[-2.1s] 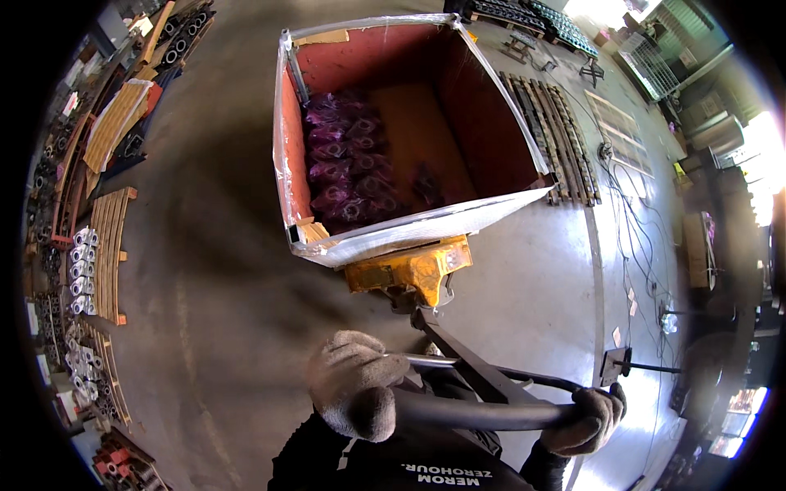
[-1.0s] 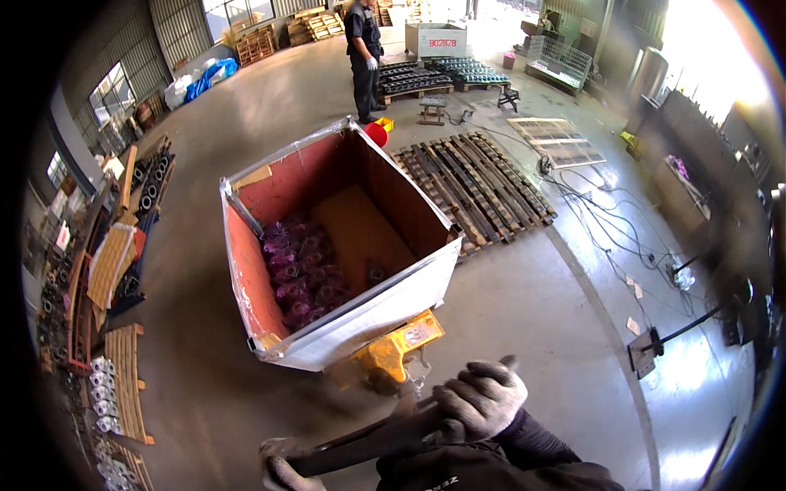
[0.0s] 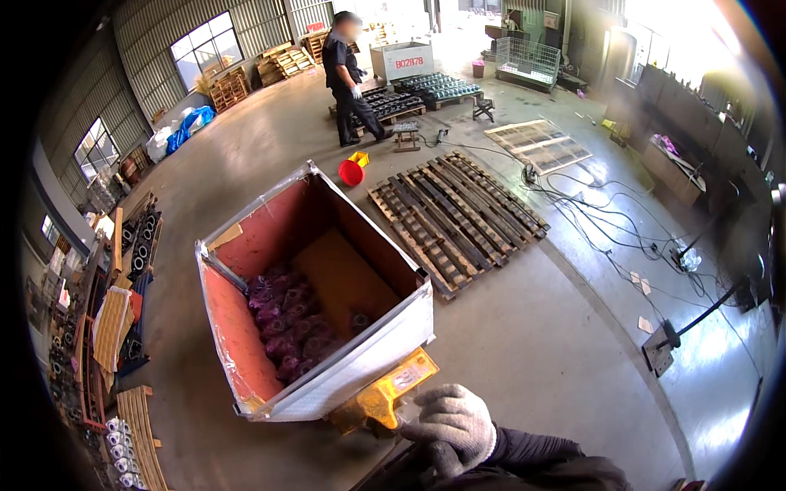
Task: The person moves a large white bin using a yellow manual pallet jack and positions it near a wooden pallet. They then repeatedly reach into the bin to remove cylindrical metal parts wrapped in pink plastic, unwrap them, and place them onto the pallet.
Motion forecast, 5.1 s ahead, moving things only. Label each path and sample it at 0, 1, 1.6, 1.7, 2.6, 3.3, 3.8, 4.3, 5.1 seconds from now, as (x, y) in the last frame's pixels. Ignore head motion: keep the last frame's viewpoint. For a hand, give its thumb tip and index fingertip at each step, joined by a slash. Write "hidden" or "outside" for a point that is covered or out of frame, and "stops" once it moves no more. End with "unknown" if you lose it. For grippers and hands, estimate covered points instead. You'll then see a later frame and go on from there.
large white bin with red interior: (313, 297) (258, 331) (228, 338) (224, 332) (212, 359) (288, 276) stops
yellow manual pallet jack: (381, 395) (354, 379) (339, 377) (336, 375) (335, 386) (325, 383) (320, 380) (325, 381) (333, 380)
left hand: outside (237, 455)/(247, 451) (219, 425)/(226, 421) (216, 427)/(222, 421) (172, 395)/(184, 393) (170, 394)/(180, 392) (186, 445)/(196, 438) (184, 447)/(197, 440) (198, 486)/(205, 476)
right hand: (437, 440)/(408, 430) (315, 266)/(327, 276) (275, 280)/(284, 281) (275, 279)/(284, 287) (273, 324)/(293, 329) (277, 352)/(288, 356) (307, 407)/(315, 410) (309, 430)/(316, 431) outside

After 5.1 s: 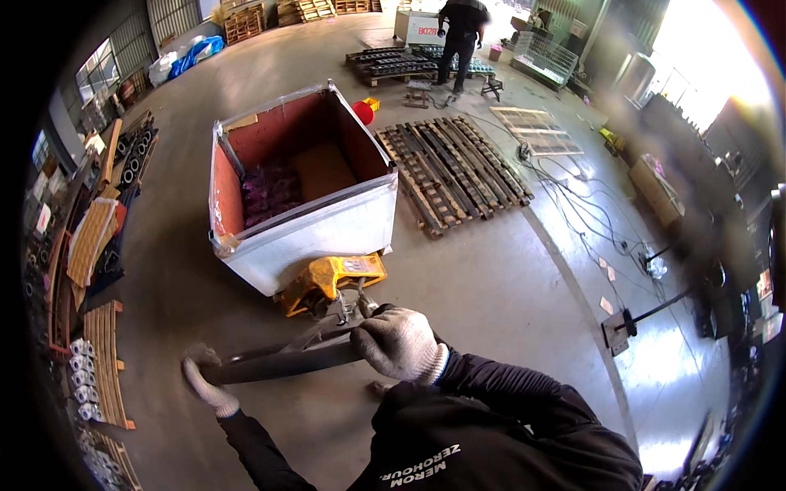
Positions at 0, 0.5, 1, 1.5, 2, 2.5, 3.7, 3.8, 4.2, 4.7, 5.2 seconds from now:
yellow manual pallet jack: (332, 279) (333, 276) (338, 277) (338, 277) (338, 277) (338, 277) (338, 277) (338, 277) (338, 277) (343, 257) (335, 279)
left hand: (186, 360)/(197, 349) (167, 345)/(174, 334) (290, 330)/(276, 333) (295, 267)/(276, 294) (386, 242)/(387, 244) (369, 283)/(371, 288) (390, 238)/(389, 246) (383, 234)/(382, 240) (358, 239)/(352, 243) (294, 251)/(277, 251) (172, 308)/(166, 307)
right hand: (364, 336)/(369, 339) (351, 325)/(340, 300) (509, 307)/(509, 309) (520, 297)/(516, 304) (520, 335)/(521, 334) (524, 262)/(518, 266) (503, 226)/(499, 226) (501, 215)/(498, 217) (472, 182)/(471, 188) (452, 189)/(449, 194) (524, 261)/(521, 265)

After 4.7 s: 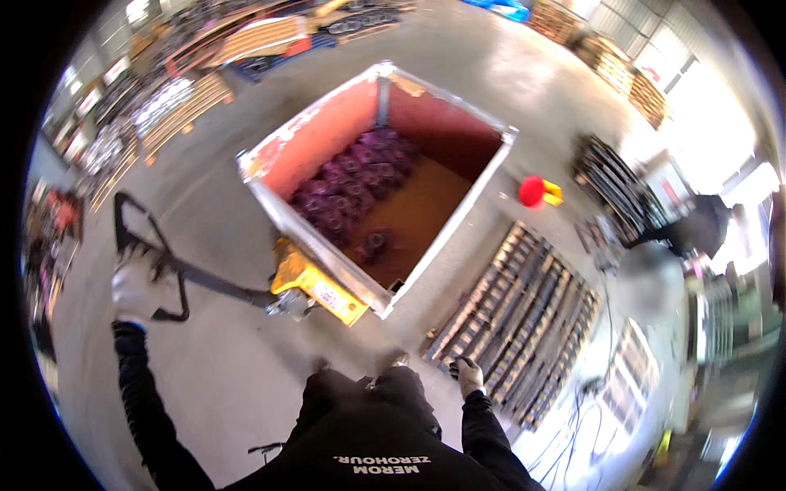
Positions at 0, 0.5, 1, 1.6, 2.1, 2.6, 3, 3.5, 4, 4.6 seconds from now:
yellow manual pallet jack: (309, 285) (310, 284) (300, 295) (239, 313) (201, 315) (203, 348) (197, 395) (185, 413) (174, 412) (154, 431)
left hand: (160, 270)/(154, 257) (143, 190)/(146, 182) (158, 183)/(161, 187) (158, 273)/(160, 259) (135, 393)/(142, 382) (126, 375)/(131, 365) (137, 418)/(144, 411) (152, 463)/(161, 458) (149, 357)/(152, 352) (131, 376)/(136, 372)
right hand: (459, 358)/(455, 357) (407, 468)/(404, 465) (365, 460)/(367, 454) outside (179, 440)/(176, 443) (140, 411)/(151, 419) (158, 453)/(175, 475) (165, 481)/(180, 488) outside outside

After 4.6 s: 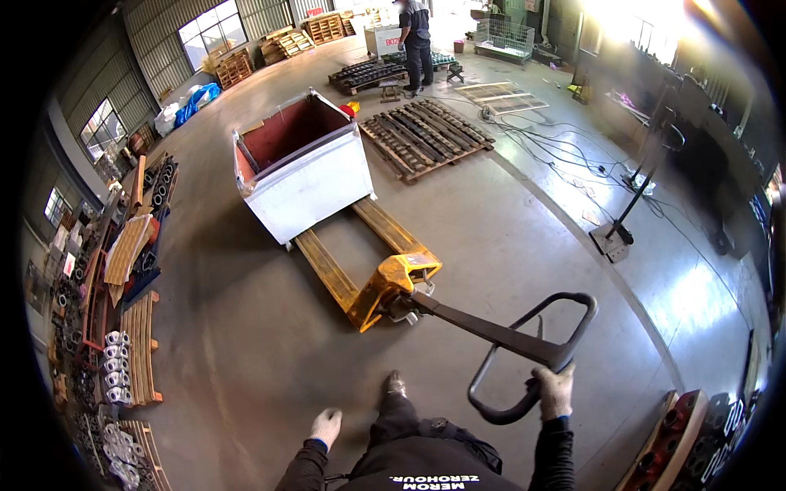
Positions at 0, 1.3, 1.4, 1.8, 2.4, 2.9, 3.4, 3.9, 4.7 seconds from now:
yellow manual pallet jack: (391, 282) (411, 310) (415, 313) (431, 331) (460, 349) (482, 368) (498, 371) stops
left hand: (338, 413)/(336, 411) (541, 449)/(522, 454) (548, 459)/(533, 463) (489, 430)/(485, 417) (313, 412)/(315, 416) (286, 402)/(290, 408) (284, 406)/(291, 414) (269, 385)/(275, 391) (232, 347)/(236, 350)
right hand: (541, 369)/(560, 353) (570, 407)/(572, 405) (579, 418)/(581, 416) (619, 435)/(623, 430) (659, 398)/(673, 388) (662, 396)/(692, 378) (474, 377)/(477, 373) (470, 426)/(471, 420) (311, 242)/(305, 243)

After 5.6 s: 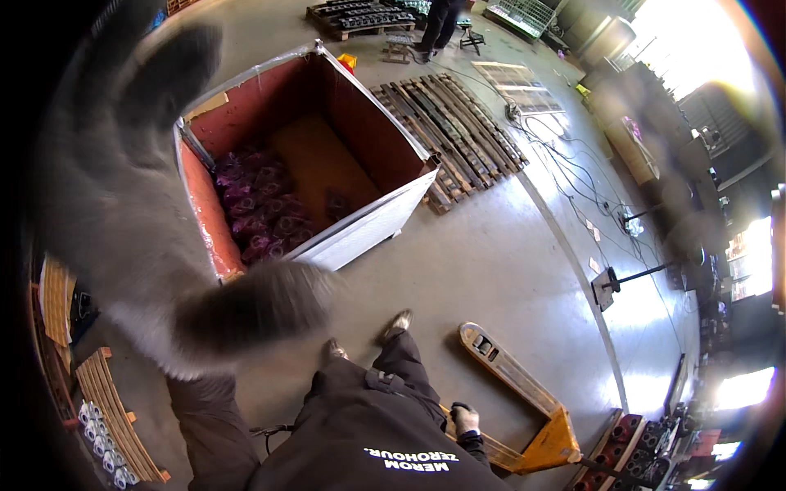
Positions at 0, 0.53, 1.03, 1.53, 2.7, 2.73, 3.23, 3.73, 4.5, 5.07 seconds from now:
dark cylindrical metal part: (336, 206) (336, 206) (336, 206) (336, 206) (336, 206) (336, 206) (335, 226) (332, 196) (391, 128) (473, 107)
pink plastic wrapping bag: (336, 204) (336, 204) (336, 204) (336, 204) (336, 204) (336, 204) (334, 220) (333, 189) (392, 122) (490, 101)
left hand: (308, 283)/(124, 62) (484, 62)/outside (419, 22)/outside outside (360, 239)/(347, 246) (357, 240)/(345, 247) (360, 250)/(358, 252) (339, 217)/(343, 216) (408, 177)/(392, 173) (479, 153)/(469, 141)
right hand: (456, 408)/(453, 404) (494, 311)/(493, 311) (468, 223)/(465, 220) (484, 212)/(480, 211) (405, 138)/(405, 124) (405, 138)/(407, 125) (418, 147)/(433, 135) (400, 146)/(404, 136) (417, 95)/(389, 99) (476, 44)/(472, 36)

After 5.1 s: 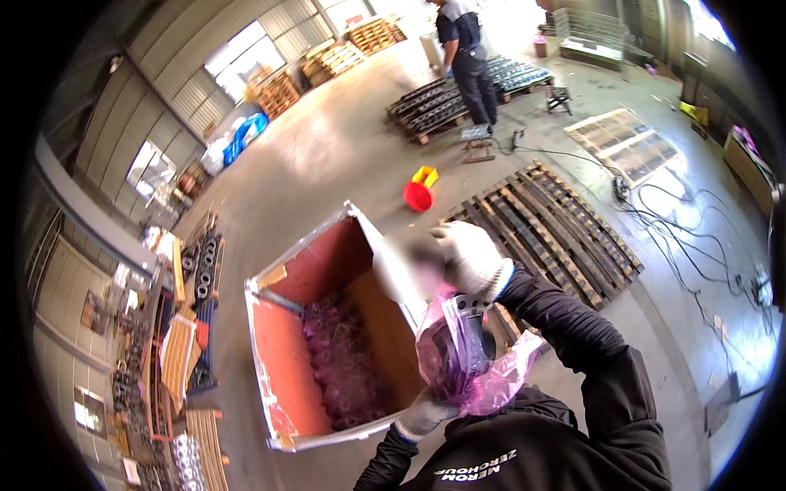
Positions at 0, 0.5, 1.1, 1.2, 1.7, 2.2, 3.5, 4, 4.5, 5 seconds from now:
dark cylindrical metal part: (457, 350) (500, 374) (510, 382) (516, 386) (513, 357) (523, 322) (513, 298) (507, 313) (543, 307) (549, 290)
pink plastic wrapping bag: (467, 354) (475, 346) (492, 352) (497, 352) (506, 327) (486, 298) (484, 299) (480, 312) (506, 295) (511, 279)
left hand: (460, 410)/(462, 383) (481, 425)/(494, 405) (485, 421)/(495, 382) (479, 421)/(489, 379) (480, 353)/(482, 327) (470, 294)/(468, 289) (490, 288)/(489, 288) (483, 309)/(479, 308) (511, 338)/(504, 331) (519, 323)/(511, 313)
right hand: (428, 266)/(416, 258) (407, 294)/(402, 285) (545, 400)/(535, 370) (543, 410)/(531, 380) (525, 394)/(518, 359) (538, 351)/(546, 324) (527, 319)/(549, 295) (546, 321)/(540, 322) (569, 311)/(566, 313) (569, 284)/(563, 287)

